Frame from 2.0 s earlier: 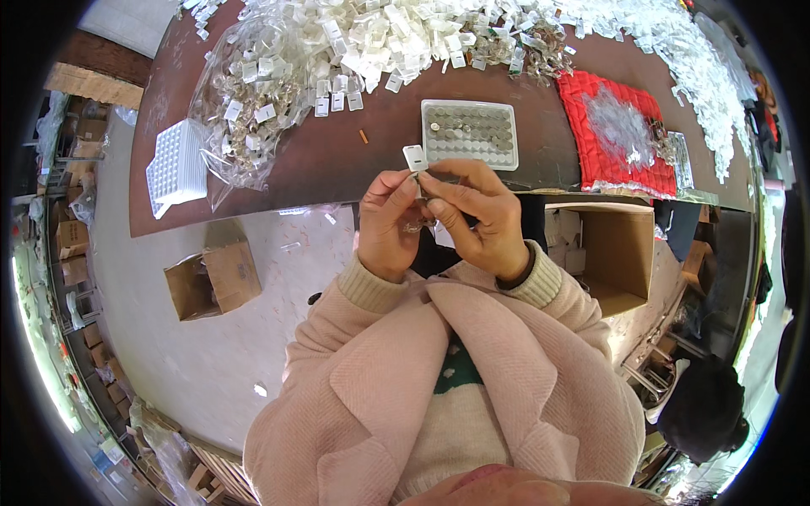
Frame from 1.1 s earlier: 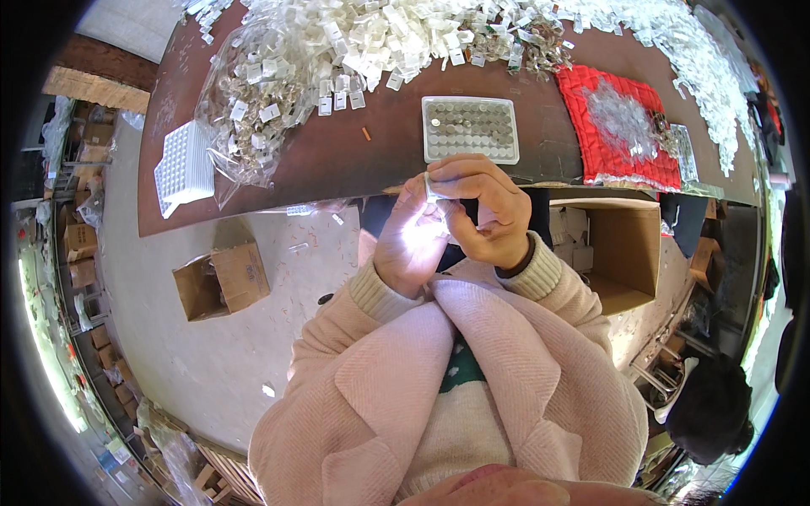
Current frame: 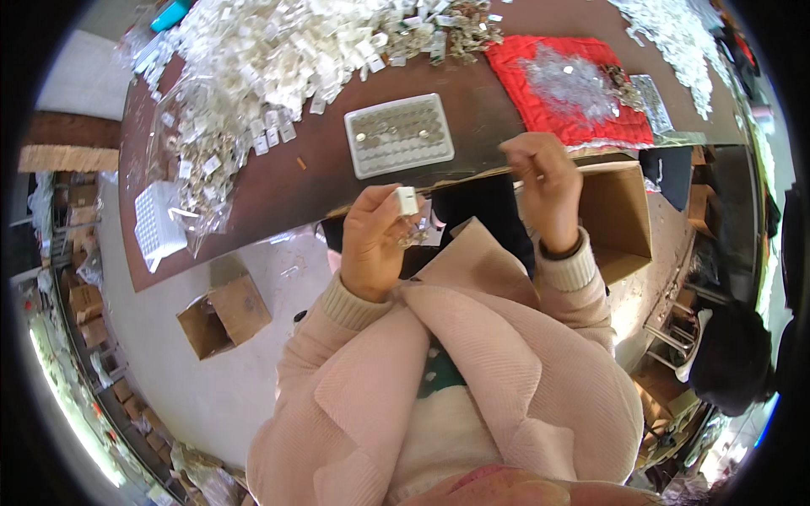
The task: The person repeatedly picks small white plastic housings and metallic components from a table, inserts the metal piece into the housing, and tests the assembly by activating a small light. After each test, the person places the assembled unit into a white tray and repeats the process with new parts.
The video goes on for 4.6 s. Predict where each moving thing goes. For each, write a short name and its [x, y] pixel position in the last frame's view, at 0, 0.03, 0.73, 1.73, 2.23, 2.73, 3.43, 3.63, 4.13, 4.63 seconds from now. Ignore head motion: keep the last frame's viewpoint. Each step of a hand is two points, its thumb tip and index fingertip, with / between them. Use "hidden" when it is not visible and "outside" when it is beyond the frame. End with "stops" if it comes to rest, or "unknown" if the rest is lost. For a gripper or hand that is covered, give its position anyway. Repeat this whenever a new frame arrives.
white plastic housing: [406, 201] [408, 201] [396, 212] [372, 198] hidden hidden hidden hidden [329, 216] [326, 218]
white plastic housing: hidden hidden hidden hidden hidden hidden [326, 146] [341, 178] stops
small green circuit board with metal parts: hidden hidden hidden [453, 57] [384, 184] [406, 164] [392, 132] [372, 149] [357, 179] [361, 191]
left hand: [387, 199]/[398, 189] [389, 200]/[400, 188] [386, 214]/[379, 199] [366, 187]/[377, 179] [378, 192]/[384, 186] [323, 107]/[322, 101] [314, 155]/[315, 145] [324, 184]/[322, 176] [356, 194]/[342, 174] [355, 201]/[340, 177]
right hand: [524, 152]/[515, 145] [498, 166]/[485, 161] [419, 206]/[412, 194] [456, 66]/[454, 53] [406, 195]/[390, 179] [422, 174]/[417, 160] [401, 144]/[397, 130] [384, 157]/[377, 142] [371, 185]/[365, 170] [375, 194]/[363, 182]

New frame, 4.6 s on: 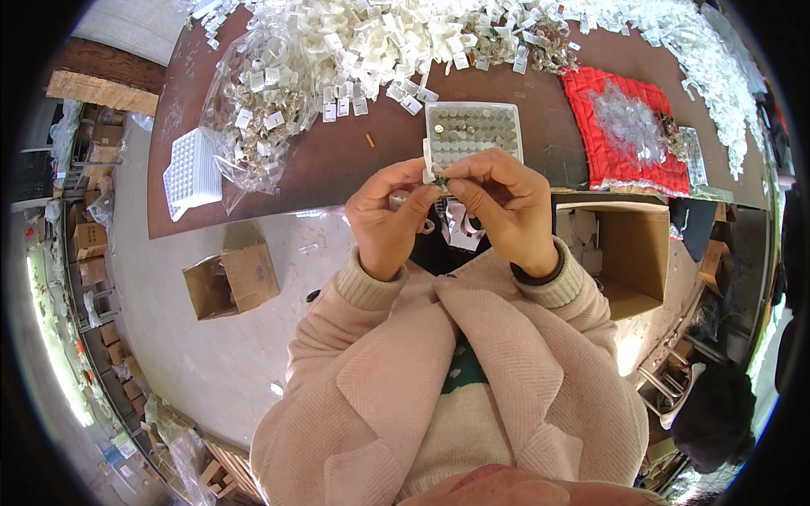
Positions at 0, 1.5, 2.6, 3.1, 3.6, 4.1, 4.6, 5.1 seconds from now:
white plastic housing: [397, 200] hidden hidden hidden hidden hidden hidden [417, 226]
white plastic housing: [428, 163] [422, 164] [423, 155] [429, 154] [415, 151] [419, 153] [429, 168] [429, 191]
small green circuit board with metal parts: [440, 181] [425, 179] [421, 173] [419, 169] [416, 166] [418, 169] [429, 188] hidden
left hand: [431, 189]/[420, 162] [418, 188]/[416, 172] [413, 175]/[417, 160] [416, 175]/[422, 164] [403, 165]/[407, 157] [406, 172]/[414, 162] [409, 183]/[421, 172] [413, 185]/[431, 175]
right hand: [455, 187]/[448, 172] [442, 205]/[436, 181] [445, 179]/[430, 164] [444, 173]/[429, 160] [455, 135]/[445, 121] [435, 159]/[427, 152] [452, 178]/[449, 152] [445, 206]/[438, 191]

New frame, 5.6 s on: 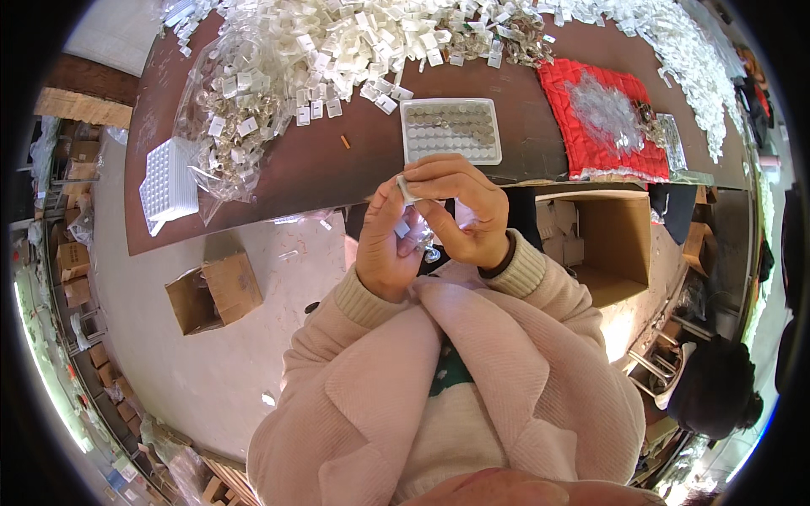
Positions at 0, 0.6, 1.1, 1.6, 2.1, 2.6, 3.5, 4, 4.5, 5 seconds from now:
white plastic housing: [401, 229] [416, 224] [423, 225] [422, 228] hidden hidden hidden hidden hidden hidden
white plastic housing: [406, 190] [433, 194] [442, 195] [440, 199] [447, 196] [444, 204] [365, 200] [354, 188] hidden hidden
white plastic housing: hidden hidden hidden hidden hidden hidden [378, 95] [350, 158] [380, 167] [388, 163]
small green circuit board with metal parts: hidden hidden hidden hidden hidden hidden hidden hidden [471, 30] [519, 29]
left hand: [387, 190]/[409, 180] [419, 187]/[431, 184] [428, 190]/[439, 184] [426, 193]/[438, 186] [432, 194]/[441, 182] [434, 205]/[436, 186] [349, 170]/[365, 169] [329, 165]/[359, 163] [366, 178]/[377, 174] [379, 173]/[387, 160]
right hand: [425, 200]/[416, 188] [566, 150]/[570, 132] [578, 154]/[580, 146] [597, 137]/[595, 128] [479, 205]/[462, 174] [464, 199]/[459, 189] [388, 101]/[391, 95] [381, 164]/[367, 158] [476, 34]/[480, 28] [521, 37]/[521, 26]

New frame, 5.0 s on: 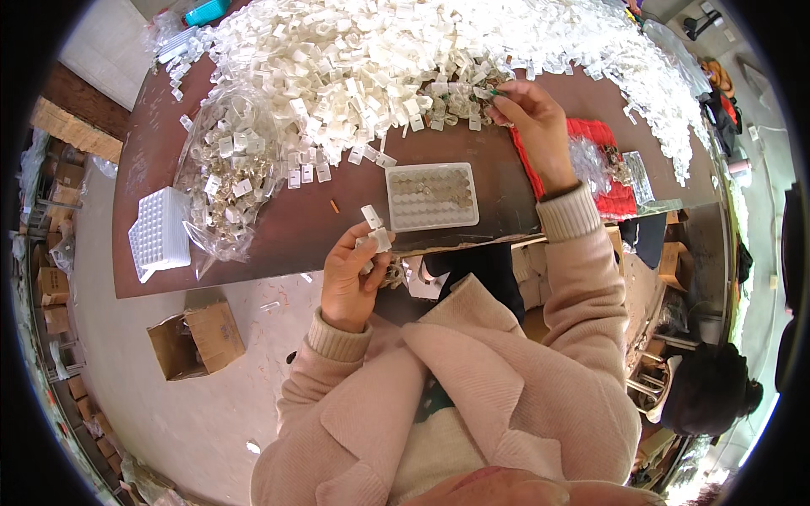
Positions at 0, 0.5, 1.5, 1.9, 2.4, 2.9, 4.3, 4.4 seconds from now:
white plastic housing: [376, 228] [416, 237] [398, 247] [394, 252] [388, 245] [378, 242] [412, 230] [415, 232]
small green circuit board with metal parts: [495, 94] [444, 249] [422, 258] [410, 267] [402, 260] [389, 256] [418, 249] [422, 251]
left hand: [368, 238]/[374, 224] [411, 254]/[407, 235] [399, 271]/[387, 251] [402, 277]/[385, 260] [399, 273]/[380, 256] [379, 270]/[369, 258] [406, 250]/[406, 239] [408, 252]/[407, 241]
right hand: [496, 102]/[497, 91] [450, 257]/[444, 236] [437, 261]/[437, 251] [426, 276]/[421, 263] [419, 273]/[419, 254] [406, 276]/[404, 258] [436, 248]/[429, 238] [437, 248]/[431, 238]

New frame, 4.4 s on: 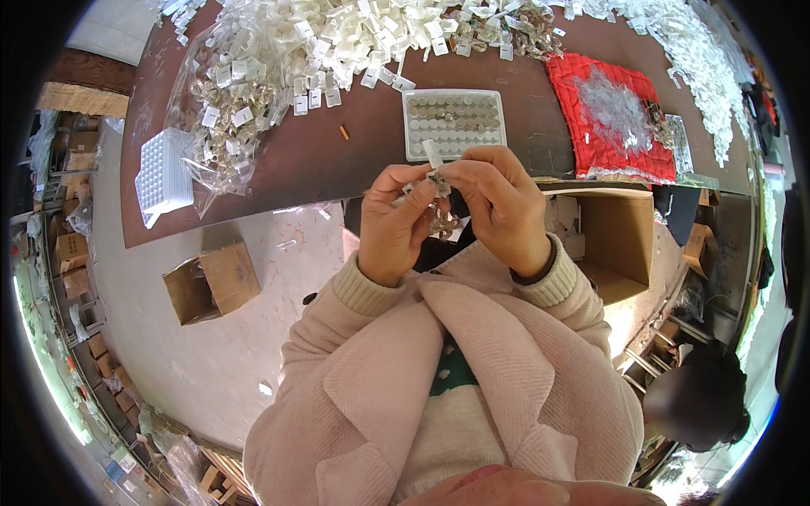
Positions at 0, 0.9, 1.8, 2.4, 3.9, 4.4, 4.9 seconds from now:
white plastic housing: [433, 161] [429, 155] [430, 175] [432, 179] [451, 190] [453, 195] [435, 196]
left hand: [424, 184]/[424, 172] [419, 177]/[422, 168] [412, 188]/[423, 179] [409, 188]/[418, 178] [431, 183]/[445, 176] [436, 198]/[439, 178] [417, 194]/[425, 178]
right hand: [457, 180]/[450, 168] [458, 165]/[454, 155] [442, 154]/[434, 143] [440, 179]/[439, 160] [581, 135]/[581, 124] [479, 191]/[479, 185] [544, 154]/[546, 149]

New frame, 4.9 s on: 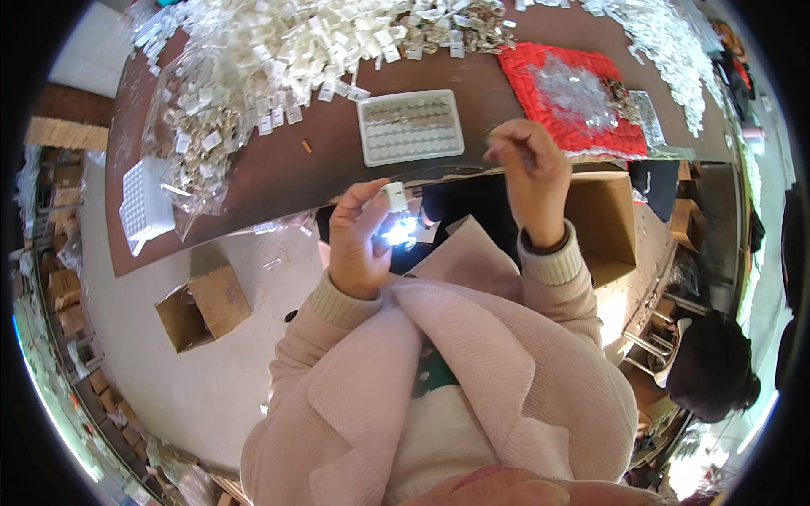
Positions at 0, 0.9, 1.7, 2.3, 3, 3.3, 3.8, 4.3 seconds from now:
white plastic housing: [395, 196] [406, 198] [412, 208] [412, 218] hidden hidden hidden hidden
white plastic housing: hidden hidden hidden hidden hidden hidden [390, 97] [333, 162]
left hand: [377, 197]/[384, 180] [391, 197]/[395, 182] [400, 214]/[400, 195] [400, 212]/[404, 202] [211, 128]/[201, 104] [214, 134]/[201, 105] [316, 145]/[304, 114] [340, 172]/[335, 163]
right hand: [499, 143]/[500, 137] [558, 122]/[559, 120] [426, 211]/[421, 191] [423, 217]/[427, 206] [404, 39]/[409, 32] [387, 37]/[400, 32] [409, 104]/[413, 80] [438, 50]/[435, 34]

